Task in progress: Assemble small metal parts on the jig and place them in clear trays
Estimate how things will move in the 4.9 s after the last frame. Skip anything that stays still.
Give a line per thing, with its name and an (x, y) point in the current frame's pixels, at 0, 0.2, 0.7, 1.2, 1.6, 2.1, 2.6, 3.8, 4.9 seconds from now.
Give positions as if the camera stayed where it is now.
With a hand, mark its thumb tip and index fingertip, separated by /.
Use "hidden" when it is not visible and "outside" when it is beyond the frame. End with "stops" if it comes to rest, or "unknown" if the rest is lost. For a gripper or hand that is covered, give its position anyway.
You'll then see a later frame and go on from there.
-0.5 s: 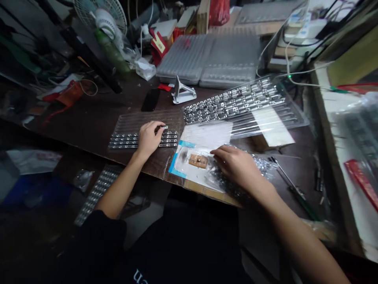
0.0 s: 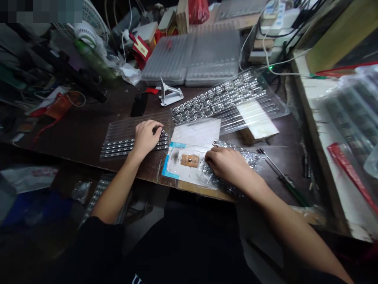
small shiny metal part: hidden hidden (190, 120) (184, 153) (187, 160) (180, 157) (183, 155) (187, 157) (189, 156)
left hand: (161, 128)/(164, 128) (180, 125)/(182, 123) (193, 123)/(192, 121) (183, 153)/(184, 152) (187, 161)/(188, 160) (180, 158)/(181, 157) (183, 157)/(183, 154) (187, 157)/(187, 156) (189, 158)/(189, 158)
right hand: (212, 160)/(210, 162) (210, 158)/(205, 159) (205, 155)/(201, 158) (207, 155)/(198, 156) (201, 159)/(196, 160) (193, 161)/(188, 162) (208, 152)/(206, 152) (208, 155)/(207, 157) (214, 163)/(212, 165)

